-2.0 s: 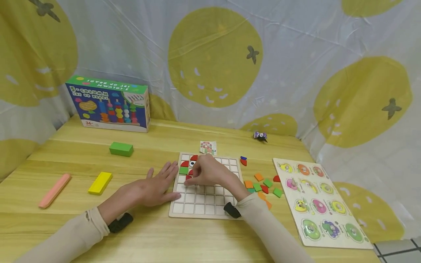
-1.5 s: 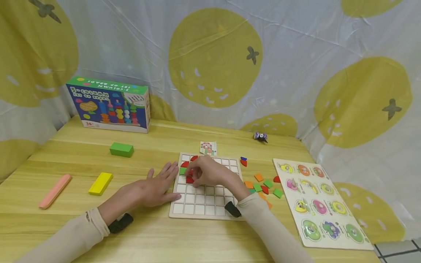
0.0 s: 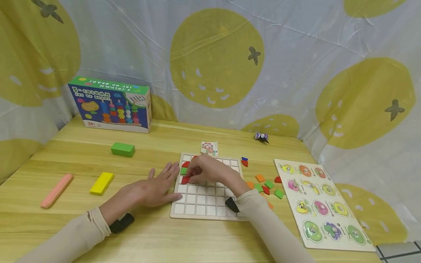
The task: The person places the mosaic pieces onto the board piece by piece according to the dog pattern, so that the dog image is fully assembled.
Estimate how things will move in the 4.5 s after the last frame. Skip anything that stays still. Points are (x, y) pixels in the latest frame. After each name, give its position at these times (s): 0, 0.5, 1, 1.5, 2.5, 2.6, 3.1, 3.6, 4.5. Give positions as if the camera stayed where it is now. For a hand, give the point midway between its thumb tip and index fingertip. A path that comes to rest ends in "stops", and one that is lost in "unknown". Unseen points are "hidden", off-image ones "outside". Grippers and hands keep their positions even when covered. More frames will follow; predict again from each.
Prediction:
red quarter-circle tile: (245, 164) (245, 164) (245, 164) (245, 164) (245, 162) (245, 162) (246, 167) (230, 170) (193, 179)
right hand: (183, 181) (181, 179) (199, 173) (240, 176) (242, 165) (242, 165) (243, 169) (228, 171) (191, 181)

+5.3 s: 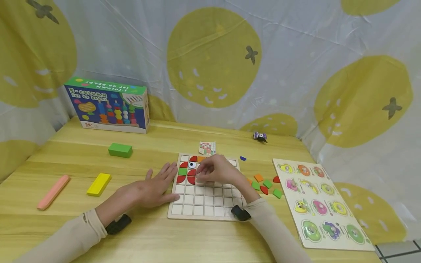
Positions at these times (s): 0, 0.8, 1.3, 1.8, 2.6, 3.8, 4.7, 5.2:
orange square tile: (249, 181) (249, 181) (247, 182) (247, 182) (229, 177) (201, 180) stops
right hand: (194, 178) (245, 181) (244, 184) (244, 185) (227, 177) (197, 179) (242, 172) (266, 178)

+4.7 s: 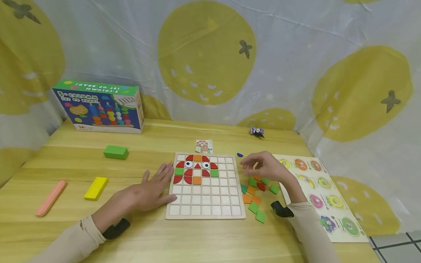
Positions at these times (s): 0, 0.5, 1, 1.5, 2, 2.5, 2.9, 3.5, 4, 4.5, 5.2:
red quarter-circle tile: (272, 174) (271, 173) (271, 174) (271, 173) (255, 173) (228, 177) (217, 177) (207, 181) stops
right hand: (239, 171) (263, 175) (268, 176) (267, 176) (249, 175) (222, 177) (210, 181) (203, 183) (201, 182) (204, 182) (205, 179)

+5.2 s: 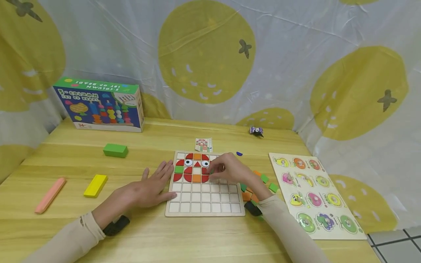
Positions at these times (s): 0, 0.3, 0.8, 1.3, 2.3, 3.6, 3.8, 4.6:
red quarter-circle tile: (260, 184) (260, 184) (260, 183) (260, 183) (219, 179) (214, 179) stops
right hand: (204, 177) (228, 172) (256, 186) (257, 186) (216, 179) (214, 180) (221, 175) (248, 180)

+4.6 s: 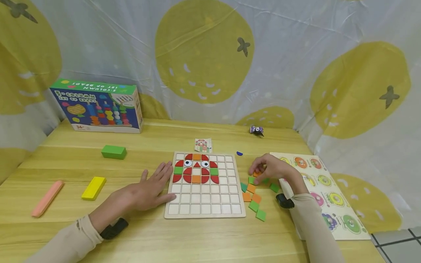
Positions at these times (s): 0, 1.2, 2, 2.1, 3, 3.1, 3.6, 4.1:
green square tile: (252, 180) (238, 175) (199, 187) (197, 187) stops
right hand: (249, 180) (236, 173) (196, 184) (194, 185) (192, 186) (194, 186) (232, 175) (256, 176)

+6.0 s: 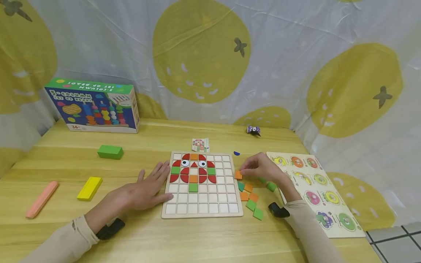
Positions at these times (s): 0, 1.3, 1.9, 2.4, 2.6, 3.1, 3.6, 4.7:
orange square tile: (238, 175) (203, 188) stops
right hand: (236, 173) (201, 186) (201, 185) (201, 185) (207, 183) (236, 192) (240, 198) (238, 191)

